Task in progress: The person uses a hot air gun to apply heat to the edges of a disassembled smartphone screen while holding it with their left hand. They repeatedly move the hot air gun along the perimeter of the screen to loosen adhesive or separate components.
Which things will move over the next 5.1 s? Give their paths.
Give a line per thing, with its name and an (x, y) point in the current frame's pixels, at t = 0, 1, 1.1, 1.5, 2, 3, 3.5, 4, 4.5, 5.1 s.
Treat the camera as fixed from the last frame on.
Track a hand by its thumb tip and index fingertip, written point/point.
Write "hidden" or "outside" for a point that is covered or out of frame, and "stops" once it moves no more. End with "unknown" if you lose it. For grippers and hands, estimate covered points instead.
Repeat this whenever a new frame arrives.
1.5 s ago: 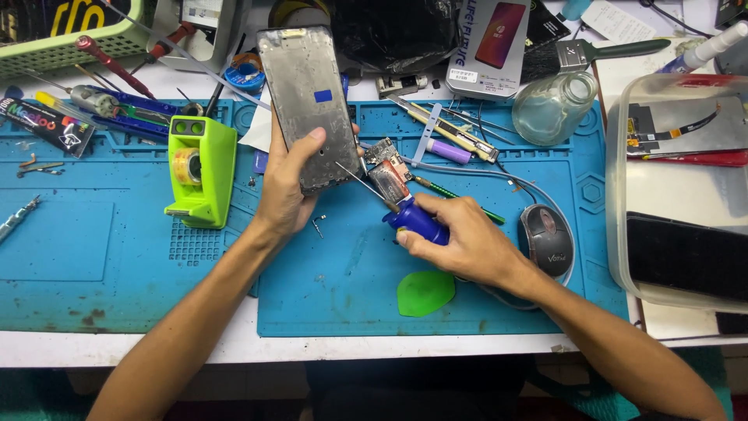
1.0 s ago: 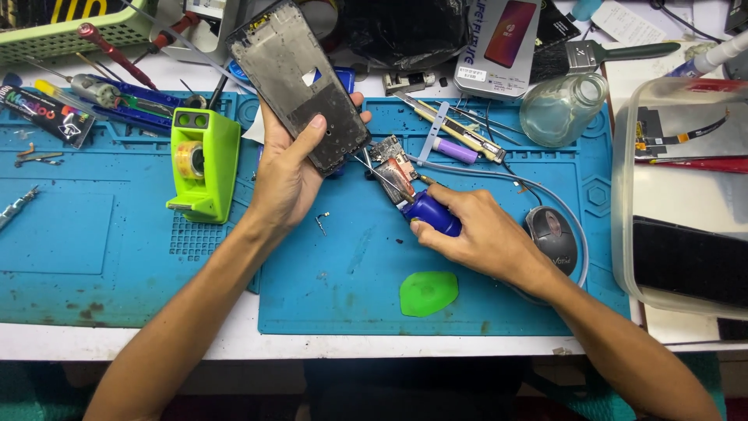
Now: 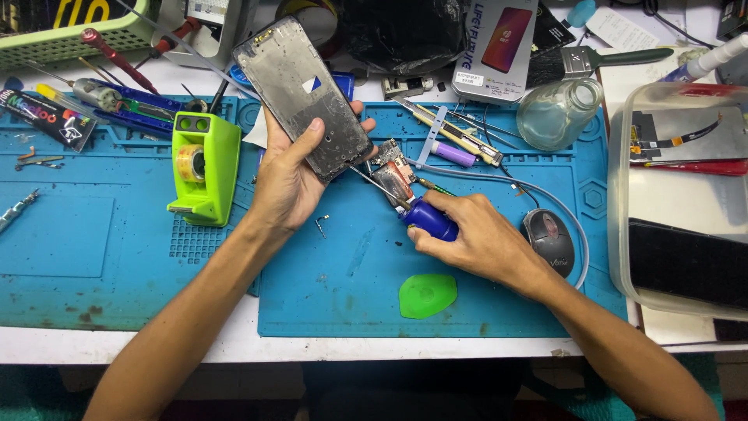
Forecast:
grey and black smartphone frame: (303, 99) (306, 99) (305, 99) (293, 86) (302, 89) (291, 86) (296, 89) (298, 89) (301, 90) (296, 112)
blue electric tool with metal tip: (430, 221) (429, 221) (429, 220) (435, 209) (436, 207) (436, 210) (434, 211) (435, 213) (428, 220) (434, 211)
left hand: (322, 122)/(296, 83) (326, 124)/(300, 82) (328, 130)/(299, 78) (317, 116)/(317, 82) (337, 126)/(347, 104) (329, 118)/(345, 101) (330, 118)/(338, 96) (329, 116)/(335, 89) (330, 118)/(333, 89) (333, 132)/(326, 111)
right hand: (411, 235)/(418, 224) (412, 235)/(416, 225) (411, 234)/(418, 221) (417, 227)/(425, 212) (418, 217)/(430, 211) (416, 223)/(423, 214) (415, 225)/(422, 216) (411, 229)/(422, 216) (411, 236)/(418, 228) (416, 226)/(426, 215)

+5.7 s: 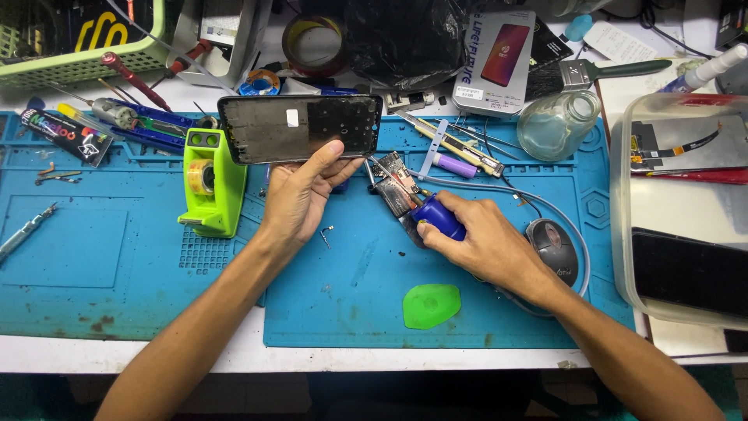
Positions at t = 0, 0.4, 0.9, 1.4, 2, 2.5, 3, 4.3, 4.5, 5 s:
grey and black smartphone frame: (300, 129) (302, 127) (310, 126) (318, 124) (319, 124) (321, 122) (323, 123) (334, 131) (338, 132) (331, 128)
left hand: (340, 150)/(334, 137) (339, 151)/(335, 139) (341, 154)/(340, 143) (342, 146)/(349, 139) (331, 140)/(344, 140) (330, 143)/(345, 142) (335, 142)/(349, 140) (344, 150)/(359, 143) (347, 153)/(362, 144) (336, 147)/(353, 138)
right hand: (419, 229)/(430, 224) (419, 232)/(428, 223) (416, 237)/(425, 228) (416, 237)/(426, 227) (417, 240)/(425, 229) (416, 241)/(424, 232) (416, 243)/(423, 232) (416, 246)/(426, 235) (416, 246)/(428, 236) (422, 239)/(429, 226)

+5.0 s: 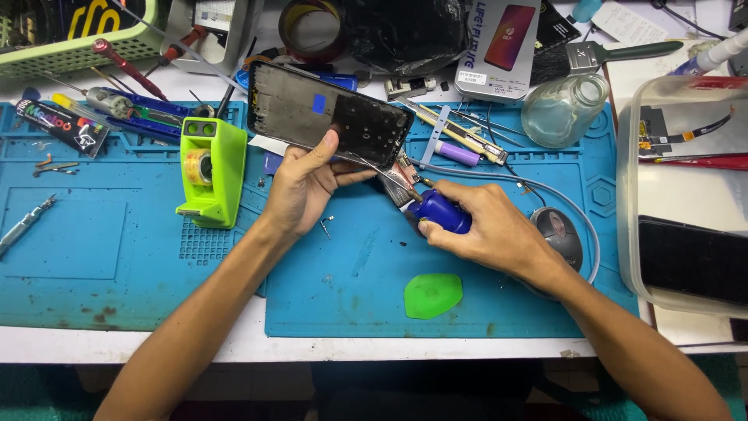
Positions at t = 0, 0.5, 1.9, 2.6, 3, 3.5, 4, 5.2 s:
grey and black smartphone frame: (330, 116) (344, 121) (361, 130) (366, 123) (371, 130) (372, 135) (380, 140) (381, 129)
blue electric tool with metal tip: (442, 213) (440, 215) (437, 213) (449, 207) (457, 207) (450, 212) (445, 214) (438, 215)
left hand: (336, 135)/(353, 125) (351, 141)/(362, 124) (347, 134)/(369, 121) (335, 125)/(338, 115) (336, 122)/(338, 112) (337, 124)/(338, 118) (344, 130)/(346, 122) (343, 126)/(347, 117)

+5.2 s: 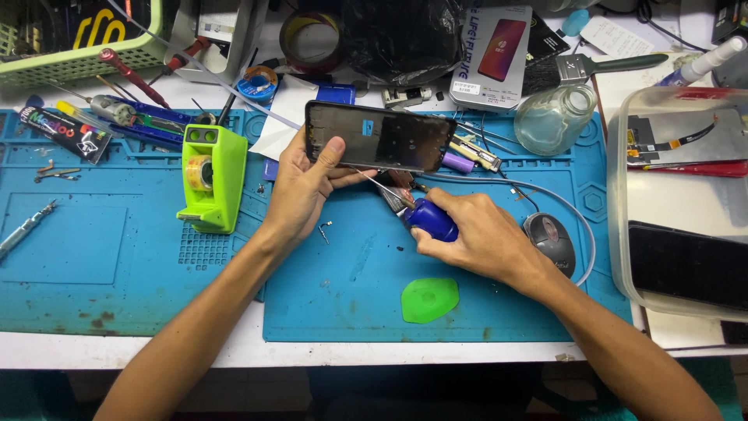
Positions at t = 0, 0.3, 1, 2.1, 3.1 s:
grey and black smartphone frame: (379, 138) (355, 118) (353, 119) (386, 176) (372, 203)
blue electric tool with metal tip: (434, 221) (440, 212) (437, 214) (448, 214) (435, 225)
left hand: (342, 134)/(346, 126) (317, 120)/(321, 99) (312, 124)/(309, 94) (356, 148)/(342, 99) (355, 154)/(359, 154)
right hand: (412, 238)/(424, 216) (420, 226)/(433, 209) (415, 226)/(428, 208) (428, 219)/(418, 205) (414, 233)/(407, 224)

